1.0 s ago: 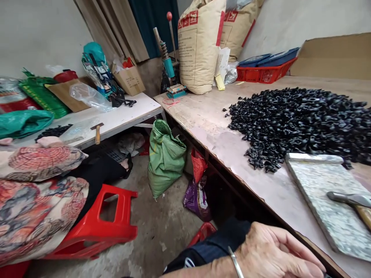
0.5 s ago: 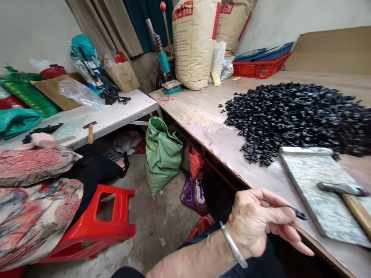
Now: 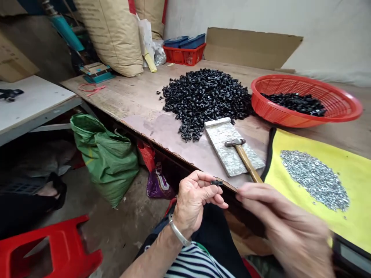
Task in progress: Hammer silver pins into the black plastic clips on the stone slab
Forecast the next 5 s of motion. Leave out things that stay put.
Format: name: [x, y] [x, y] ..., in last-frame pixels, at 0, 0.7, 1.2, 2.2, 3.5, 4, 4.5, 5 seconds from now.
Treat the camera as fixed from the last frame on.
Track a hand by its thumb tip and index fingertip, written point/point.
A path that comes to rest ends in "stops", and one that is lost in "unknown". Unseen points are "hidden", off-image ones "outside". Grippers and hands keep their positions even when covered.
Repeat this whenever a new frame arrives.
wooden-handled hammer: [254, 173] [254, 173] [254, 173] [271, 194] [242, 172] [268, 166] [251, 161] [259, 179]
black plastic clip: [217, 183] [213, 187] [219, 189] [221, 154] [217, 155] [219, 155] [217, 155] [229, 176]
small silver pin: hidden [216, 187] [221, 187] hidden hidden hidden hidden [232, 175]
left hand: [222, 185]/[213, 180] [221, 189]/[213, 186] [224, 192]/[220, 189] [220, 158]/[218, 153] [220, 159]/[217, 154] [221, 158]/[218, 155] [220, 159]/[216, 156] [233, 180]/[225, 179]

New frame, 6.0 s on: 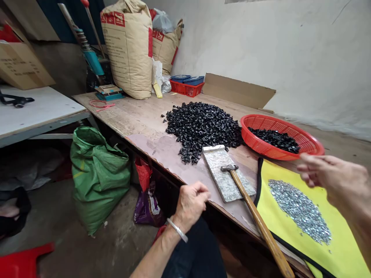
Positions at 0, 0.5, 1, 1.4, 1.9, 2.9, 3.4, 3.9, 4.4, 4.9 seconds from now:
black plastic clip: hidden hidden [200, 158] [225, 204] [221, 205] [217, 209] [216, 207] [213, 203] [202, 196] [195, 196]
small silver pin: hidden hidden hidden hidden [224, 204] [219, 207] [217, 206] [214, 203] [203, 196] [197, 196]
left hand: [208, 192]/[208, 195] [195, 159]/[195, 159] [199, 160]/[198, 163] [230, 205]/[223, 205] [226, 209]/[221, 210] [222, 213]/[218, 213] [219, 211]/[217, 211] [214, 202]/[210, 203] [203, 195]/[198, 195] [198, 199]/[194, 199]
right hand: [295, 158]/[296, 162] [288, 209]/[287, 215] [297, 210]/[301, 216] [240, 209]/[241, 213] [227, 203]/[227, 202] [221, 211]/[223, 208] [218, 209]/[220, 210] [252, 199]/[252, 200] [199, 258]/outside [198, 261]/[208, 273]

